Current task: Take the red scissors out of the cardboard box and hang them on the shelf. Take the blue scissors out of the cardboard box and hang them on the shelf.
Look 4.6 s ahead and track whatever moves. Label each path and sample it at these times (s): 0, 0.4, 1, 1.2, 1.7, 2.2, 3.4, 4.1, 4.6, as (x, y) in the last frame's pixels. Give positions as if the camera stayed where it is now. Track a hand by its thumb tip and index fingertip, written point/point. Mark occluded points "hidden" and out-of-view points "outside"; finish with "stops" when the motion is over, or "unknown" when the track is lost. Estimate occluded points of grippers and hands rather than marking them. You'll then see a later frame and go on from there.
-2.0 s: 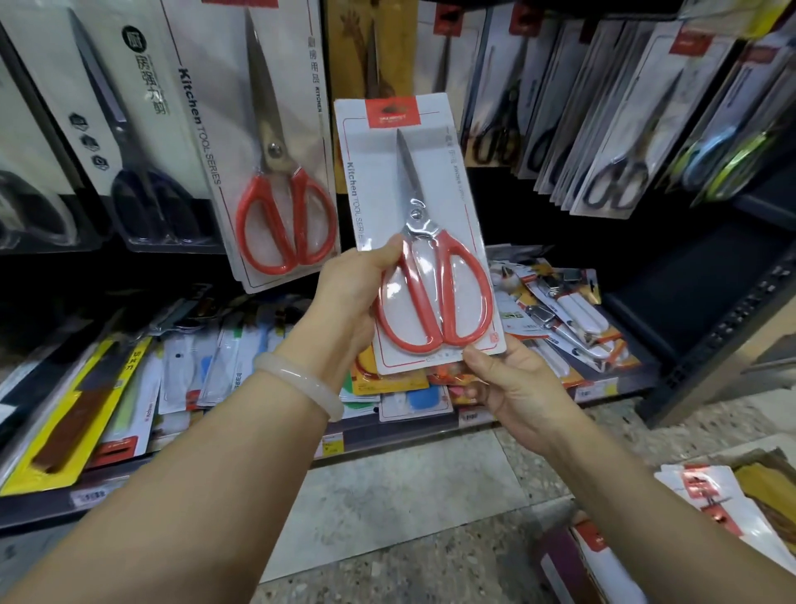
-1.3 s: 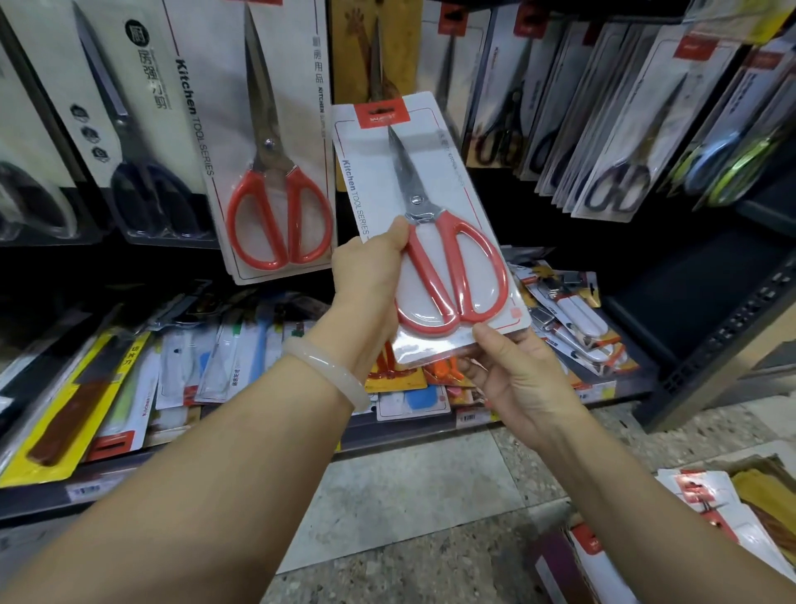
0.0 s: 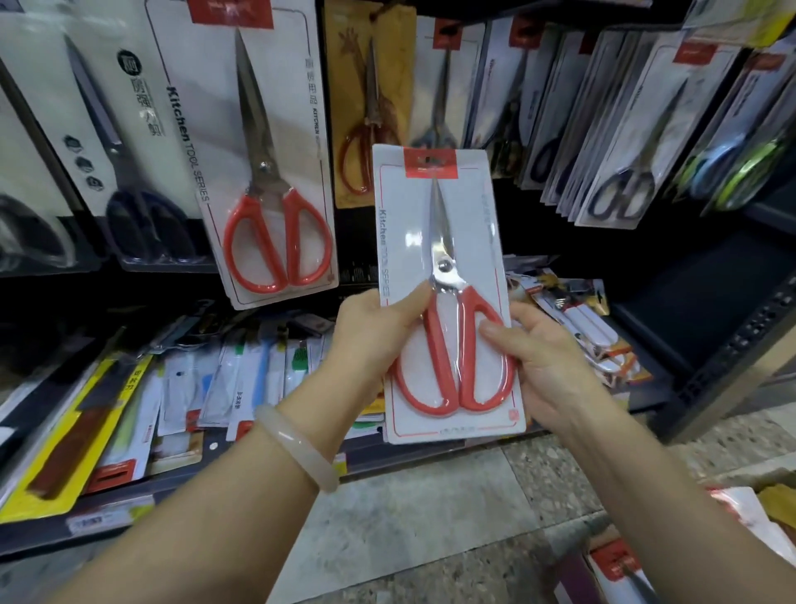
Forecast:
red-handled scissors pack: (446, 293) (383, 292) (299, 168) (309, 190) (302, 171) (251, 203) stops
light blue scissors pack: hidden hidden hidden hidden hidden hidden outside outside (708, 460)
dark-handled scissors pack: hidden hidden hidden hidden hidden hidden (767, 523) (767, 523) outside
left hand: (433, 286)/(432, 289) (344, 297)/(348, 280) (182, 117)/(205, 157) (198, 150)/(209, 184) (216, 145)/(221, 186) (365, 371)/(334, 344) outside/(727, 552) (793, 491)/(780, 473) (681, 462)/(693, 456)
right hand: (476, 327)/(473, 305) (393, 355)/(410, 317) (301, 157)/(288, 150) (310, 180)/(299, 174) (311, 168)/(304, 174) (378, 346)/(397, 309) outside outside outside

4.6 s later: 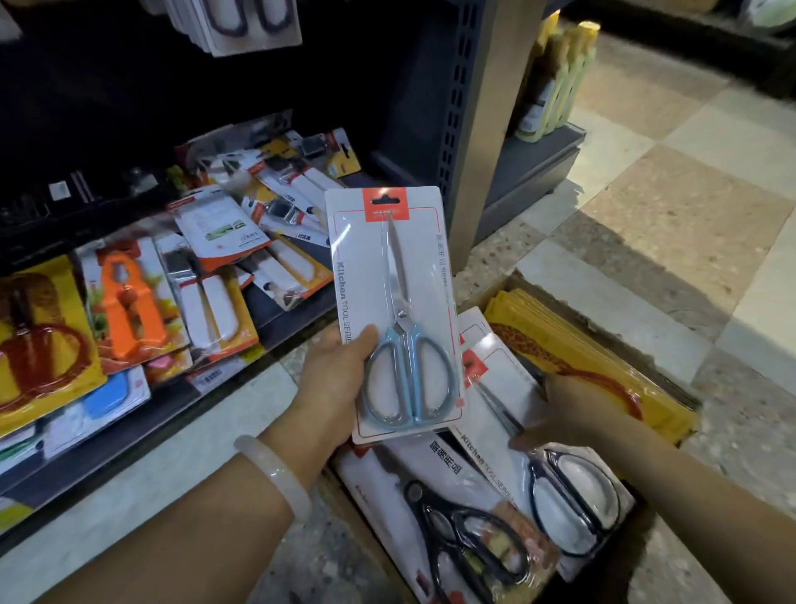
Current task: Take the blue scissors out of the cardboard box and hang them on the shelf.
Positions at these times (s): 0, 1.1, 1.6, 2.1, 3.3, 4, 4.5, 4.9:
light blue scissors pack: (398, 314) (173, 216) outside outside outside outside outside outside
dark-handled scissors pack: (529, 448) (343, 242) (101, 171) outside outside hidden hidden hidden
left hand: (376, 327)/(383, 317) (174, 247)/(181, 234) outside outside outside outside outside outside
right hand: (506, 439)/(538, 409) (355, 214)/(362, 202) (134, 121)/(143, 113) outside outside outside outside outside

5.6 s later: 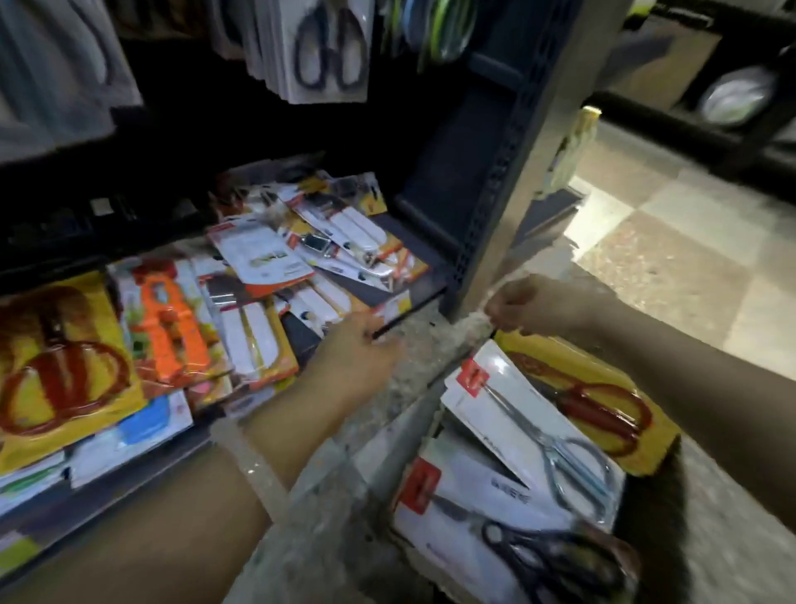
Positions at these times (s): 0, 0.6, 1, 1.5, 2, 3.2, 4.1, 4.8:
light blue scissors pack: (537, 438) (543, 435) (545, 328) (460, 348) (412, 326) outside outside outside
light blue scissors pack: hidden hidden (571, 463) (554, 435) (551, 421) outside outside outside
left hand: (403, 330)/(406, 330) (468, 393)/(453, 379) (520, 371)/(500, 361) (439, 364)/(443, 346) (394, 342)/(399, 323) outside outside outside
right hand: (491, 313)/(499, 326) (520, 437)/(532, 395) (529, 321)/(548, 308) (536, 432)/(536, 399) (540, 428)/(557, 407) outside outside outside

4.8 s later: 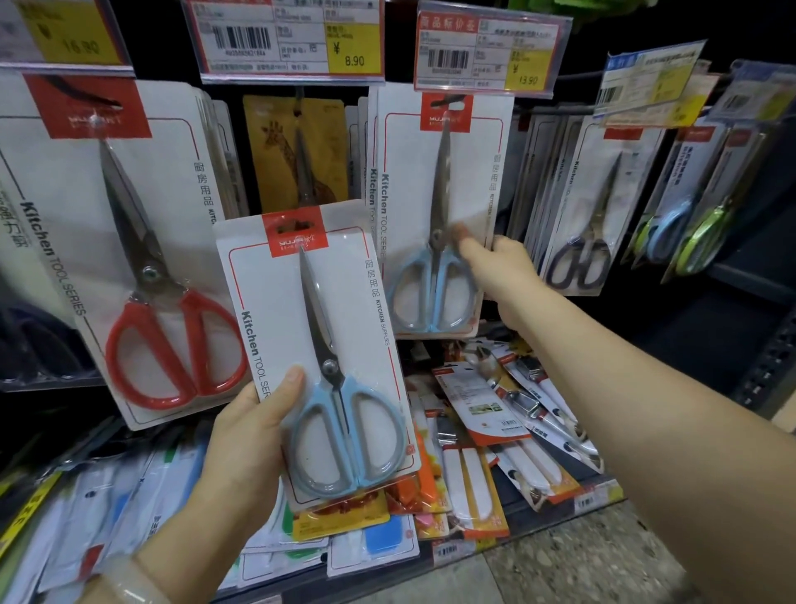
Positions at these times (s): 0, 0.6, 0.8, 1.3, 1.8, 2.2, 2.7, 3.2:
light blue scissors pack: (323, 355) (446, 318) (481, 252) (454, 226) (444, 291) (444, 291) hidden hidden
light blue scissors pack: (438, 218) (442, 147) (442, 147) hidden hidden hidden hidden hidden
left hand: (300, 370)/(311, 360) (390, 323)/(400, 327) (416, 269)/(426, 286) (401, 236)/(406, 246) (559, 456)/(548, 467) outside outside outside
right hand: (454, 218)/(460, 235) (469, 278)/(467, 268) (502, 205)/(501, 187) (476, 174)/(478, 175) (611, 420)/(622, 427) outside outside outside

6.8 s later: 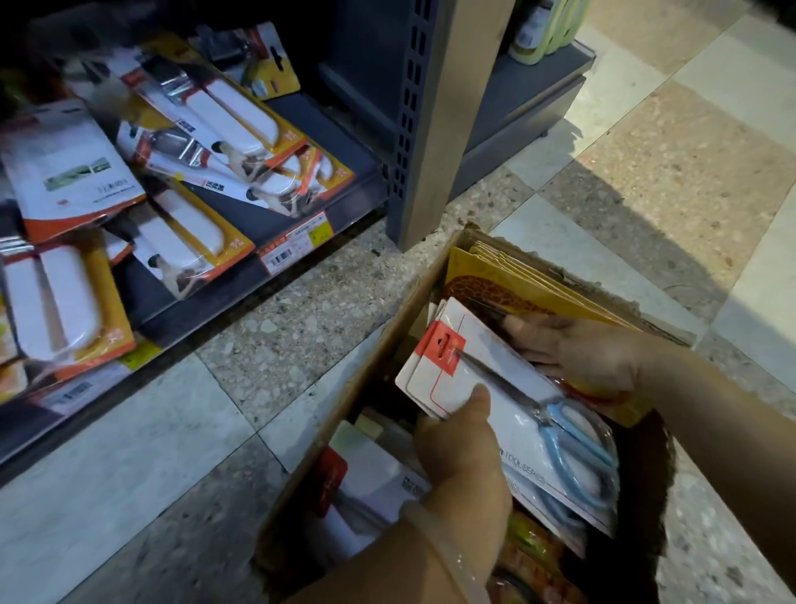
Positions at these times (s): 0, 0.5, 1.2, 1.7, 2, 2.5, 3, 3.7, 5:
light blue scissors pack: (522, 408) (438, 367) (478, 460) (469, 391) (460, 398) (462, 402) (386, 322) (255, 355) hidden
light blue scissors pack: hidden hidden hidden hidden hidden hidden (457, 467) (437, 402) hidden
stack of yellow scissors packs: (541, 311) (605, 364) (605, 364) (605, 364) (605, 364) (605, 364) (605, 364) (605, 364) hidden
left hand: (489, 389)/(464, 385) (391, 337)/(384, 335) (446, 354)/(435, 341) (454, 352)/(435, 308) (416, 367)/(401, 370) (395, 365)/(375, 384) (343, 325)/(357, 311) (203, 350)/(219, 328) unknown
right hand: (494, 326)/(484, 334) (500, 381)/(454, 326) (520, 484)/(479, 443) (498, 400)/(478, 381) (483, 398)/(469, 386) (491, 374)/(513, 384) (460, 291)/(458, 319) (478, 384)/(506, 385) unknown

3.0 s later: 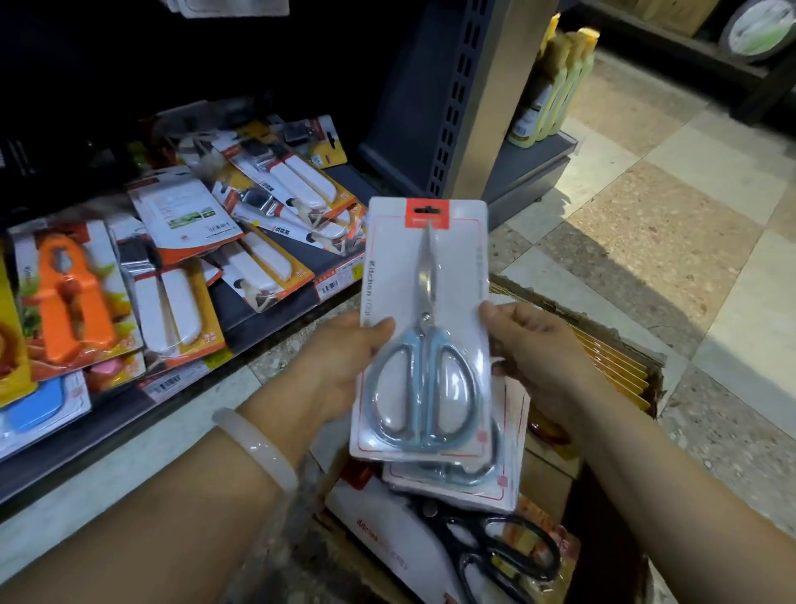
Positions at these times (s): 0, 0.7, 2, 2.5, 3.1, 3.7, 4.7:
light blue scissors pack: (424, 328) (326, 349) outside outside outside outside outside
light blue scissors pack: (479, 436) (462, 391) hidden hidden hidden outside hidden
left hand: (391, 329)/(400, 321) (292, 341)/(299, 329) outside outside outside outside unknown
right hand: (480, 304)/(478, 325) (492, 384)/(514, 386) outside outside outside outside outside

